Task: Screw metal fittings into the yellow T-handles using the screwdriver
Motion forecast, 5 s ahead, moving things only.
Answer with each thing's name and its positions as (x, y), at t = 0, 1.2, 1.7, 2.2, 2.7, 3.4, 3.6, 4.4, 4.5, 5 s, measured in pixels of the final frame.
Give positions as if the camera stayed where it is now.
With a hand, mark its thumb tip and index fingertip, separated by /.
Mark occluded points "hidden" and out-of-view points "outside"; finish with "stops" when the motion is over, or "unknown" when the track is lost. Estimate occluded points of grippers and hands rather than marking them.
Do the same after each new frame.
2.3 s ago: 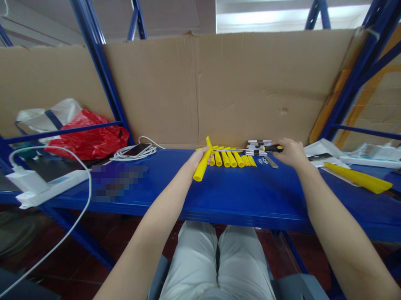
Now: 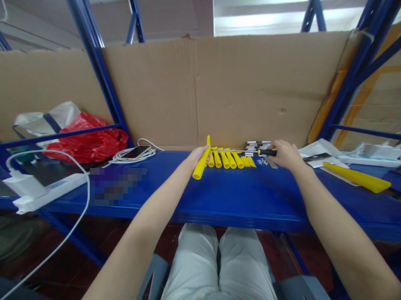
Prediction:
black and yellow screwdriver: (258, 152) (255, 156) (255, 155) (255, 158) stops
right hand: (268, 154)/(268, 149) (263, 158)/(265, 154) (263, 158)/(264, 154) (263, 161)/(263, 157) (260, 160)/(265, 157) (257, 158)/(265, 154) (257, 159)/(264, 154) (262, 161)/(264, 159) stops

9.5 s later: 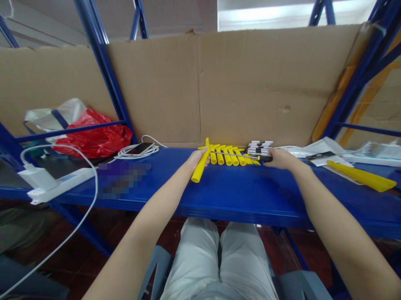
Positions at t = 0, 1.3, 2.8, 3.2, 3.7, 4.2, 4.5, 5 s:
yellow T-handle: (202, 163) hidden (202, 163) (202, 163) (205, 166) (216, 171) stops
black and yellow screwdriver: (259, 158) (259, 157) (259, 157) (257, 160) (238, 169) stops
right hand: (265, 163)/(265, 159) (265, 161)/(265, 157) (265, 161)/(265, 159) (263, 164)/(264, 162) (242, 174)/(240, 172) (232, 160)/(231, 158) (233, 160)/(232, 161) (236, 161)/(235, 163)

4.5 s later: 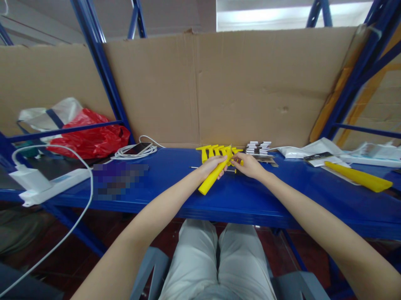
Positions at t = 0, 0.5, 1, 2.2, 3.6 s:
left hand: (228, 155)/(228, 162) (228, 157)/(228, 162) (230, 157)/(230, 163) (219, 150)/(220, 157) (218, 151)/(220, 156)
right hand: (231, 161)/(231, 162) (234, 162)/(233, 163) (235, 162)/(233, 164) (270, 163)/(268, 167) (289, 150)/(289, 146)

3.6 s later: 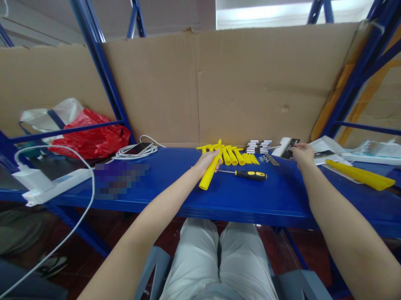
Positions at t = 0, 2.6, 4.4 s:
yellow T-handle: (211, 168) (248, 156) (207, 164)
left hand: (218, 150)/(220, 155) (252, 148)/(257, 147) (214, 153)/(213, 146)
right hand: (289, 149)/(289, 145) (272, 158)/(266, 156) (248, 179)/(247, 176)

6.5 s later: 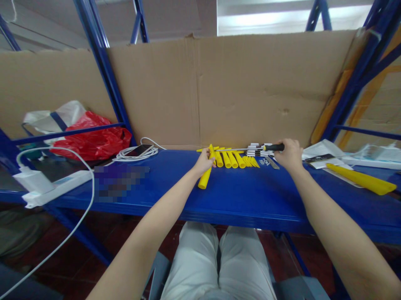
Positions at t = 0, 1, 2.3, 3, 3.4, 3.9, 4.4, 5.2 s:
black and yellow screwdriver: (264, 148) (264, 148) (262, 154) (266, 157) stops
left hand: (214, 158)/(213, 150) (214, 158)/(213, 151) (216, 161)/(214, 153) (218, 166)/(217, 154) stops
right hand: (275, 150)/(272, 145) (275, 151)/(272, 145) (271, 154)/(271, 151) (273, 161)/(272, 157) (271, 164)/(274, 159) (274, 163)/(272, 159) (272, 164)/(274, 159) (270, 160)/(274, 154)

